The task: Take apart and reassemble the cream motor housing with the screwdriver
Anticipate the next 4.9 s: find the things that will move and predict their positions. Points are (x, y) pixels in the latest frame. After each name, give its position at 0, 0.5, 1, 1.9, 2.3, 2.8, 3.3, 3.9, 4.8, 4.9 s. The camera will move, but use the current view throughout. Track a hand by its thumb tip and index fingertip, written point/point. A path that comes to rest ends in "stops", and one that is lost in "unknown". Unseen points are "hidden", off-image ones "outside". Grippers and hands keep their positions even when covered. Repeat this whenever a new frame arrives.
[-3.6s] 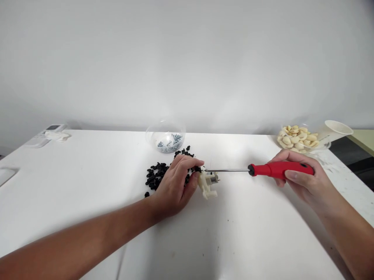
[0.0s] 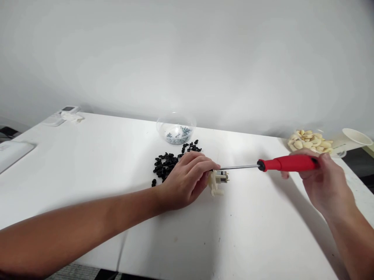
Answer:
red-handled screwdriver: (269, 165) (268, 164) (268, 163) (260, 166) (257, 162) (255, 162) (254, 164) (254, 166) (250, 167) (250, 163)
cream motor housing: (216, 180) (214, 179) (215, 181) (211, 175) (207, 167) (200, 164) (202, 166) stops
left hand: (206, 174)/(221, 171) (206, 173)/(221, 170) (206, 173)/(220, 171) (203, 167)/(213, 157) (215, 175)/(215, 162) (208, 170)/(207, 165) (209, 173)/(205, 173) (211, 173)/(205, 174) (214, 176)/(207, 173) (211, 172)/(206, 173)
right hand: (312, 154)/(291, 159) (308, 156)/(293, 157) (303, 158)/(291, 152) (286, 157)/(274, 163) (280, 167)/(275, 161) (278, 170)/(274, 161) unknown

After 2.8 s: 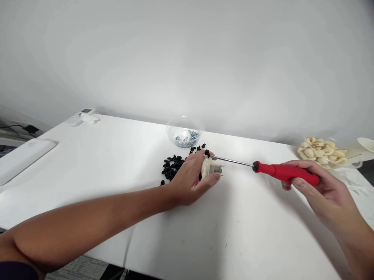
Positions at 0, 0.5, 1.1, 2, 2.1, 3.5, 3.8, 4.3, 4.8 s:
red-handled screwdriver: (264, 168) (263, 170) (263, 172) (259, 173) (259, 169) (267, 173) (264, 172) (267, 174) (258, 175)
left hand: (217, 174)/(216, 169) (218, 177)/(213, 176) (219, 177)/(213, 177) (222, 179)/(215, 177) (219, 176)/(214, 177) (216, 177)/(214, 179) (219, 179)/(215, 178) (214, 173)/(218, 176) (213, 178)/(212, 179)

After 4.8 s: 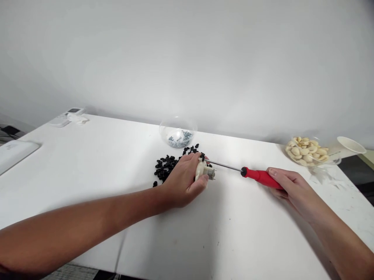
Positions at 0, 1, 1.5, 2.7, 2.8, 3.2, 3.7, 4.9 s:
red-handled screwdriver: (250, 173) (249, 173) (258, 177) (259, 177) (257, 176) (250, 172) (256, 174) (236, 161)
left hand: (205, 177)/(205, 178) (208, 176)/(207, 178) (206, 175)/(208, 178) (207, 177)/(209, 179) (207, 176)/(209, 178) (210, 177)/(207, 176) (204, 172)/(209, 176) (216, 182)/(218, 171)
right hand: (267, 169)/(279, 190) (267, 167)/(280, 191) (271, 187)/(279, 179) (273, 179)/(278, 186) (272, 175)/(279, 186) (267, 169)/(275, 186) (274, 182)/(275, 173) (251, 169)/(251, 160)

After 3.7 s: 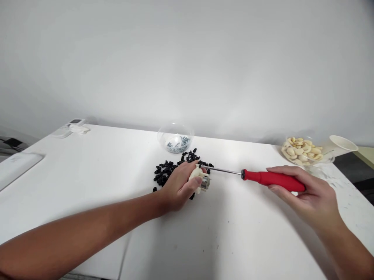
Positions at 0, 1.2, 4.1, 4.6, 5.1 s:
red-handled screwdriver: (251, 176) (233, 164) (234, 167) stops
cream motor housing: (199, 178) (203, 180) (207, 197) (213, 196) (215, 189)
left hand: (200, 177)/(206, 180) (213, 186)/(214, 175) (208, 189)/(198, 195) (214, 197)/(207, 192) (217, 191)/(210, 181)
right hand: (268, 183)/(269, 174) (247, 172)/(247, 163) unknown

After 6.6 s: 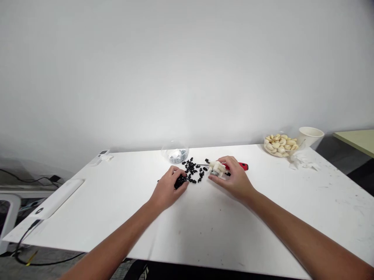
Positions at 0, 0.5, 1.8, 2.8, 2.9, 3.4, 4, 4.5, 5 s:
handful of small black pieces: (179, 181) (171, 180) (168, 185) (168, 182) (168, 182) (173, 187) (173, 184) (174, 186) (171, 183)
left hand: (187, 181)/(186, 178) (173, 177)/(172, 176) (171, 193)/(167, 169) (178, 182)/(171, 169) (179, 184)/(170, 166) (184, 191)/(185, 179) (182, 187)/(178, 172) (185, 188)/(182, 177) (183, 187)/(170, 164)

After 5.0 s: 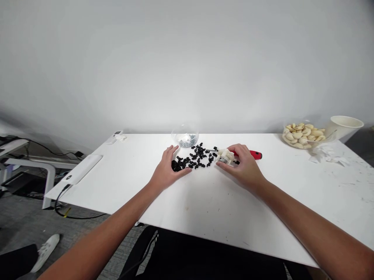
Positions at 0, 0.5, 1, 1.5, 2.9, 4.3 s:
cream motor housing: (226, 156) (225, 157) (225, 157) (223, 160) (220, 165) (220, 163)
handful of small black pieces: (179, 164) (182, 168) (182, 169) (179, 170) (178, 176) (184, 130)
left hand: (191, 169)/(179, 146) (193, 180)/(190, 154) (192, 173)/(189, 164) (186, 173)/(183, 169) (184, 173)/(182, 178) (196, 123)/(190, 129)
right hand: (218, 162)/(226, 157) (217, 162)/(226, 158) (217, 163)/(226, 158) (215, 167)/(223, 160) (214, 173)/(218, 160) (214, 172)/(219, 161)

